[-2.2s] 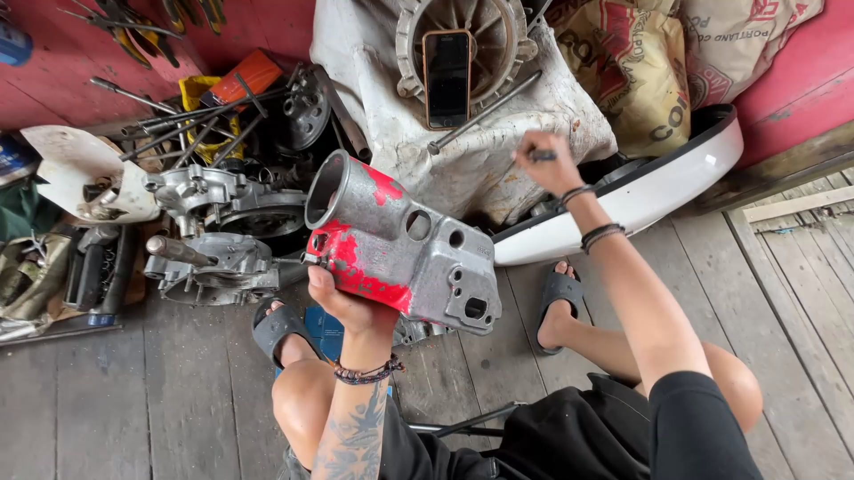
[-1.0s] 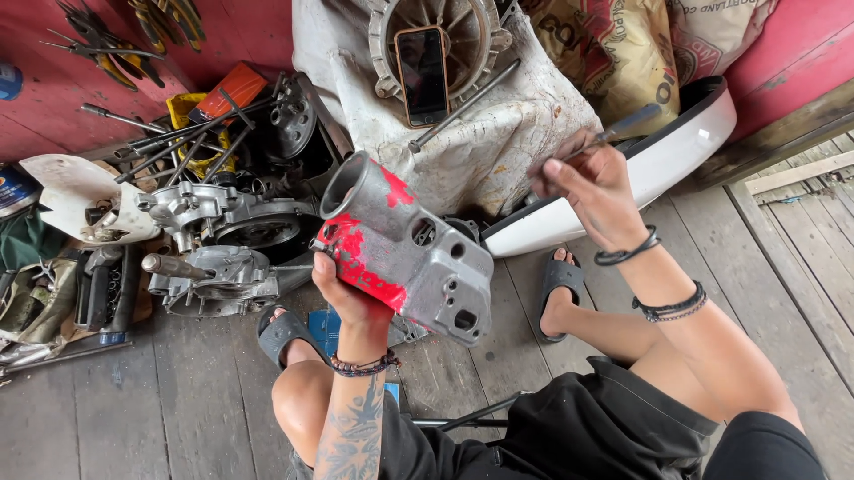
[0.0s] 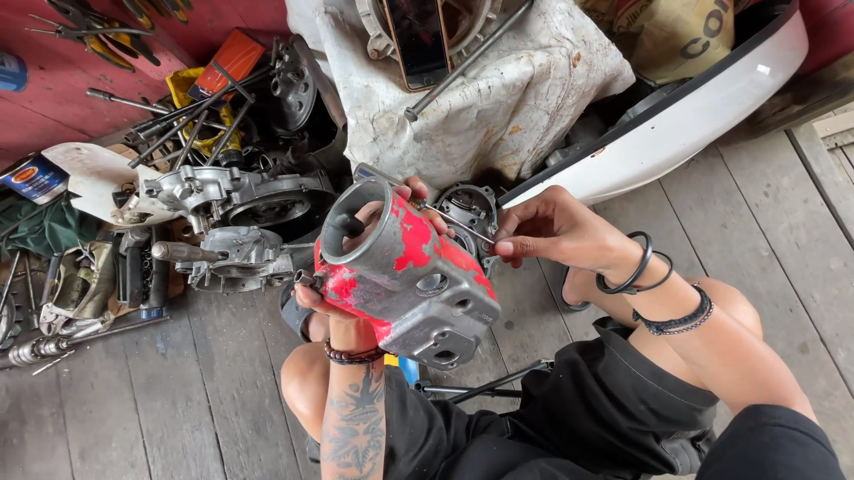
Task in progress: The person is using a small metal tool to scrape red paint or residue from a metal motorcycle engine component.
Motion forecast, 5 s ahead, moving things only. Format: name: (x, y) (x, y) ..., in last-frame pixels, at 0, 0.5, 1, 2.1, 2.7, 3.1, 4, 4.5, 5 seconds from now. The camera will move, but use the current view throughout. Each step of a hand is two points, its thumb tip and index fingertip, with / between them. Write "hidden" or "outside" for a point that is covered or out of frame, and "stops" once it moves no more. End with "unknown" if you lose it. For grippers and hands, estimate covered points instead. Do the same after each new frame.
metal engine component with chipped red paint: (403, 277) (378, 279) (398, 265) (384, 260) (399, 264) (451, 262) (450, 248) (426, 252) (420, 247)
screwdriver with dark translucent handle: (420, 203) (389, 202) (422, 201) (401, 197) (427, 203) (416, 170) (641, 255) (534, 328) (510, 330)
left hand: (287, 292)/(400, 188) (270, 307)/(370, 194) (300, 291)/(383, 198) (282, 295)/(366, 198) (303, 286)/(382, 193) (399, 241)/(429, 197) (365, 232)/(405, 199) (360, 246)/(410, 181) (361, 236)/(400, 199)
right hand: (495, 248)/(499, 256) (513, 244)/(524, 250) (492, 250)/(499, 238) (507, 225)/(521, 233) (511, 225)/(499, 184) (499, 238)/(495, 226) (579, 205)/(608, 214) (454, 278)/(486, 284) (435, 275)/(456, 294)

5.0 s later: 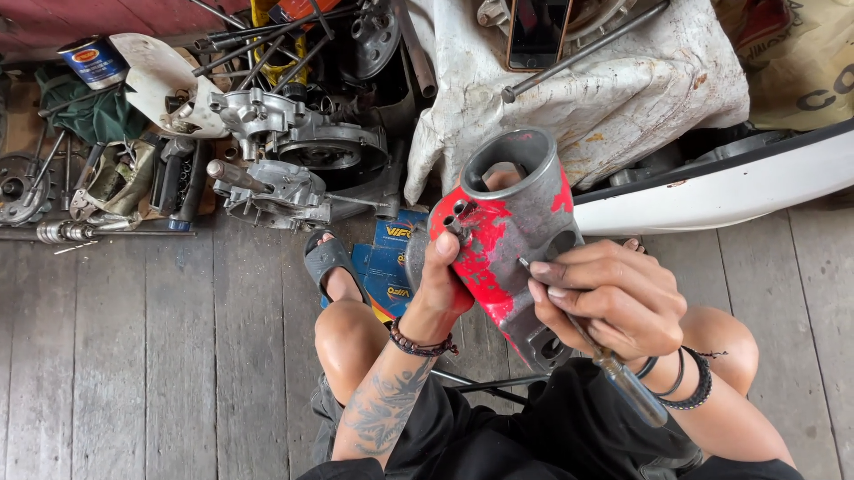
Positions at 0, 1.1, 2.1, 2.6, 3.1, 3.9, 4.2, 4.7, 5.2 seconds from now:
metal engine component with chipped red paint: (510, 240) (521, 252) (524, 247) (517, 244) (520, 238) (528, 238) stops
screwdriver with dark translucent handle: (603, 356) (646, 350) (624, 346) (591, 350) (599, 329) (634, 327) (618, 315) stops
left hand: (454, 212)/(498, 184) (481, 211)/(505, 173) (478, 215)/(505, 171) (479, 230)/(506, 150) (496, 221)/(489, 157) (499, 217)/(494, 162) (520, 230)/(505, 138) (524, 222)/(505, 131) (515, 222)/(504, 147)
right hand: (531, 276)/(547, 301) (554, 278)/(577, 288) (566, 291)/(552, 281) (541, 288)/(554, 300) (548, 259)/(569, 283) (563, 252)/(585, 282) (556, 246)/(576, 273) (568, 231)/(578, 259) (564, 239)/(577, 269)

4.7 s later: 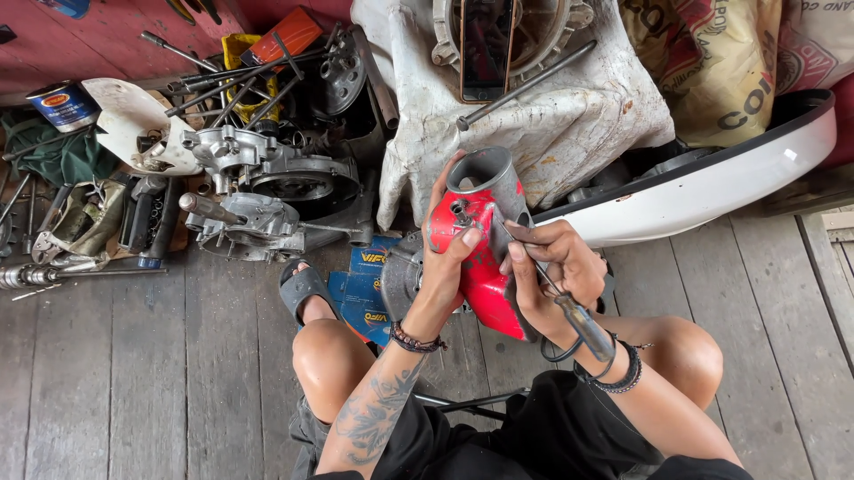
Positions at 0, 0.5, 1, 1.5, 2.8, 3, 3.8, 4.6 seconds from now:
screwdriver with dark translucent handle: (562, 300) (566, 305) (557, 293) (553, 292) (543, 283) (544, 288) (551, 287) (547, 265)
left hand: (475, 232)/(456, 155) (469, 233)/(458, 169) (472, 227)/(446, 158) (461, 216)/(451, 164) (466, 210)/(450, 168) stops
right hand: (516, 238)/(527, 264) (513, 246)/(527, 273) (507, 236)/(519, 262) (502, 242)/(515, 264) (498, 230)/(510, 257) (494, 238)/(511, 266) (499, 236)/(516, 265) (500, 221)/(510, 240)

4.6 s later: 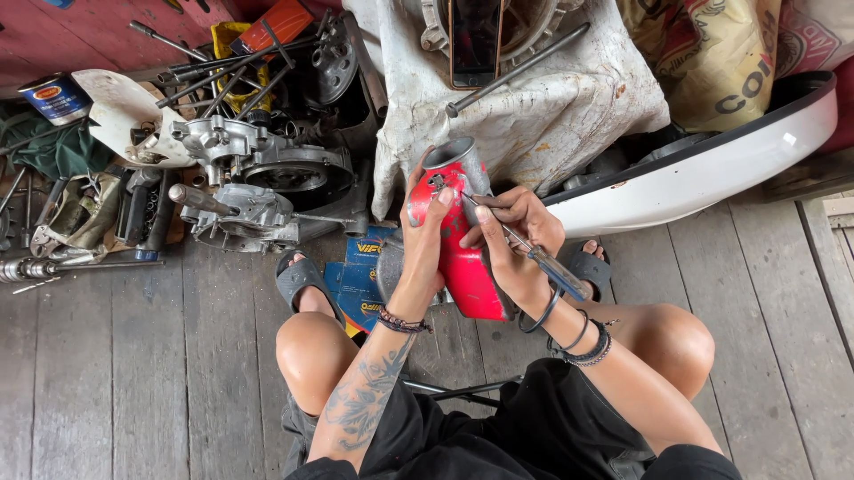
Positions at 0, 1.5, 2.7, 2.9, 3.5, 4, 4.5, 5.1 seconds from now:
screwdriver with dark translucent handle: (534, 252) (547, 260) (546, 265) (542, 257) stops
left hand: (449, 190)/(432, 152) (476, 217)/(443, 144) (446, 190)/(431, 143) (444, 187)/(429, 143) (441, 198)/(423, 144) (447, 202)/(425, 148) stops

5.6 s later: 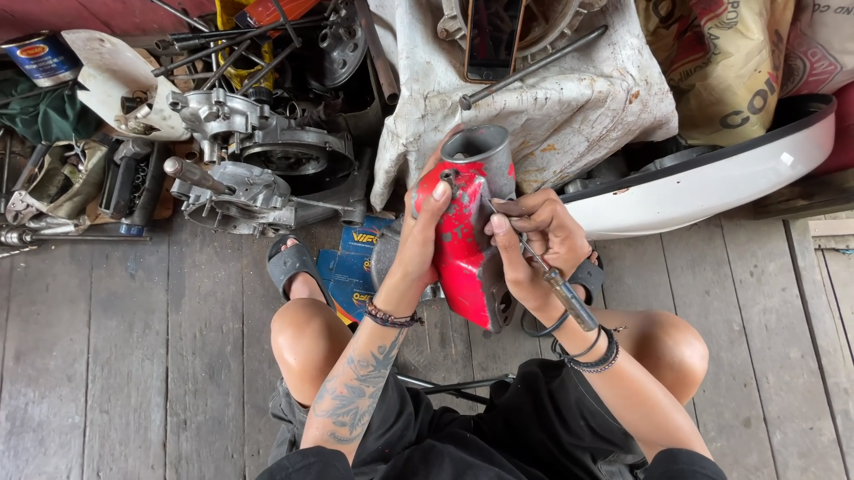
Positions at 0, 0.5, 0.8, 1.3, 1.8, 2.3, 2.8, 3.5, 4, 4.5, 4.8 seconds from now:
screwdriver with dark translucent handle: (551, 275) (542, 290) (541, 302) (538, 289) (585, 260) (565, 273) (550, 276) (583, 272) (606, 261) (624, 227) (587, 257)
left hand: (449, 174)/(453, 128) (455, 193)/(458, 126) (440, 177)/(469, 130) (447, 173)/(475, 133) (447, 165)/(468, 127) (434, 171)/(444, 140) (453, 169)/(464, 137) (457, 186)/(446, 137) (465, 224)/(455, 120) (466, 197)/(454, 129) (463, 192)/(461, 132)
right hand: (500, 213)/(514, 232) (493, 225)/(510, 246) (491, 240)/(507, 257) (484, 222)/(502, 245) (540, 197)/(547, 218) (522, 223)/(524, 217) (506, 218)/(514, 225) (526, 219)/(538, 215) (541, 220)/(544, 203) (542, 193)/(554, 191) (514, 201)/(542, 218)

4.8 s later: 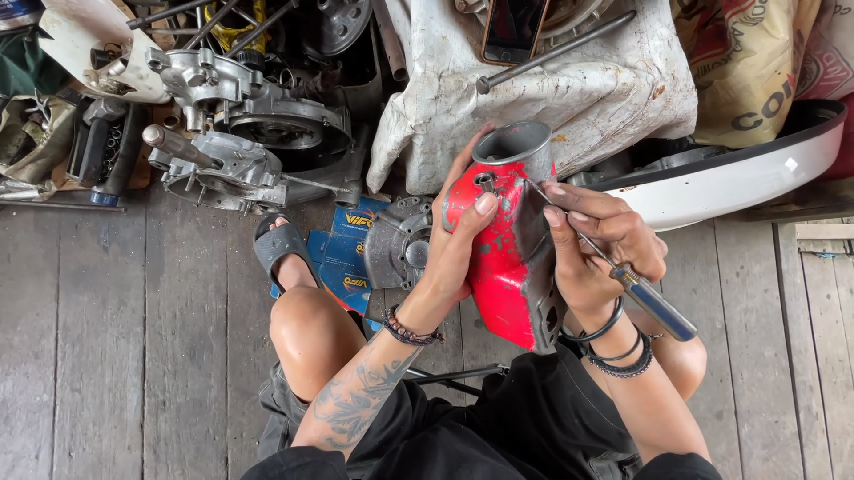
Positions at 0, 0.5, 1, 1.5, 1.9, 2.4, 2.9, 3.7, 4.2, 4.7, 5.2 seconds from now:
screwdriver with dark translucent handle: (619, 271) (608, 279) (600, 264) (586, 244) (579, 245) (575, 244) (591, 243) (575, 243) (572, 247) (574, 259) (583, 259)
left hand: (493, 195)/(488, 125) (490, 197)/(486, 124) (492, 190)/(477, 123) (490, 182)/(478, 137) (490, 184)/(477, 142) (496, 181)/(482, 141) (495, 179)/(493, 143) (510, 192)/(487, 149) (500, 186)/(484, 140) (497, 186)/(481, 132) (502, 189)/(481, 129)
right hand: (543, 205)/(570, 225) (541, 207)/(564, 224) (536, 188)/(553, 219) (529, 182)/(544, 207) (525, 182)/(539, 211) (525, 181)/(537, 206) (538, 177)/(550, 201) (533, 178)/(543, 206) (534, 177)/(545, 204) (527, 186)/(539, 208) (534, 186)/(547, 212)

